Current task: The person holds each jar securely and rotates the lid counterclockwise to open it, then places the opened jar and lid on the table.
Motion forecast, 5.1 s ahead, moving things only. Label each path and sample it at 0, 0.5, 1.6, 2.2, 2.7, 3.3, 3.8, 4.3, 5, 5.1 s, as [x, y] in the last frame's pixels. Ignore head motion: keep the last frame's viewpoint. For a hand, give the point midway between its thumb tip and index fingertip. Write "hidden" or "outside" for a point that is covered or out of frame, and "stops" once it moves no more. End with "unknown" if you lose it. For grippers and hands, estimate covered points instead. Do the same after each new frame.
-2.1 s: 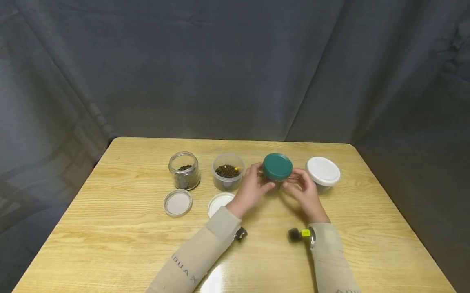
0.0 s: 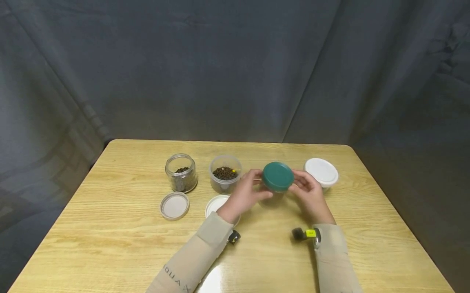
right hand: [293, 179] [296, 180] [293, 181] [291, 179] [295, 180] [291, 180] [295, 179] [290, 186] [286, 190] [285, 190]

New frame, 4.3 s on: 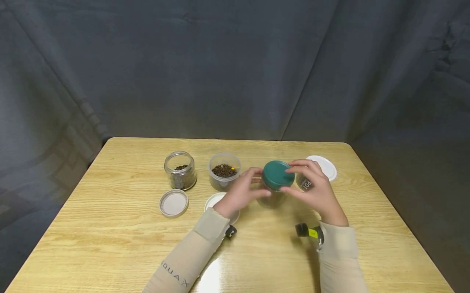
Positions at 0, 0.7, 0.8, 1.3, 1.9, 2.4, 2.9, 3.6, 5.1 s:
green lid: [278, 174] [276, 174] [277, 175] [277, 175] [279, 172] [289, 169] [304, 186] [284, 206] [274, 214]
tall glass jar of coffee beans: [275, 190] [275, 190] [275, 191] [274, 190] [274, 186] [275, 183] [275, 181] [274, 174] [274, 172]
left hand: [271, 183] [271, 183] [271, 183] [271, 183] [270, 182] [270, 182] [272, 180] [271, 173] [271, 170]
right hand: [289, 184] [285, 188] [284, 188] [284, 187] [287, 182] [301, 174] [320, 184] [298, 197] [281, 208]

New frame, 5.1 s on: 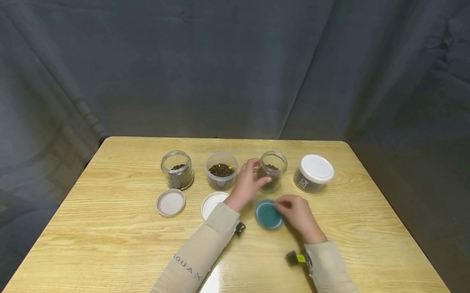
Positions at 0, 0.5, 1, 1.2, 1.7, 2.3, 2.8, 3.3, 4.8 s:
white lid: [316, 168] [316, 168] [316, 168] [316, 168] [316, 168] [316, 168] [316, 168] [317, 172] [318, 184]
clear plastic jar of coffee beans: [311, 181] [311, 181] [311, 181] [311, 181] [311, 181] [313, 183] [312, 183] [313, 186] [315, 201]
left hand: [268, 169] [268, 169] [266, 168] [266, 169] [301, 192] [304, 177] [307, 174] [308, 177] [309, 190]
right hand: [278, 207] [279, 207] [287, 204] [295, 202] [331, 192] [334, 179] [331, 178] [331, 182] [334, 191]

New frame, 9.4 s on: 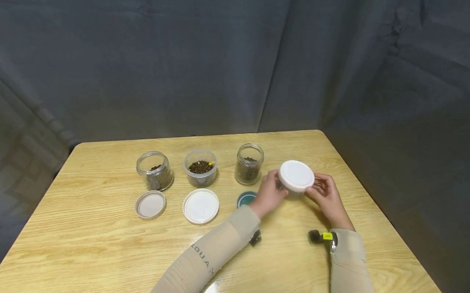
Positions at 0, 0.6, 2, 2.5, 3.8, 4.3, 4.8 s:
white lid: [296, 175] [297, 175] [297, 176] [296, 175] [318, 169] [330, 186] [312, 202]
clear plastic jar of coffee beans: [293, 190] [293, 191] [293, 191] [291, 189] [295, 181] [295, 174] [295, 171]
left hand: [288, 182] [288, 182] [288, 182] [291, 182] [290, 182] [291, 178] [291, 172]
right hand: [314, 182] [311, 180] [310, 182] [300, 188] [332, 173] [355, 181] [332, 192]

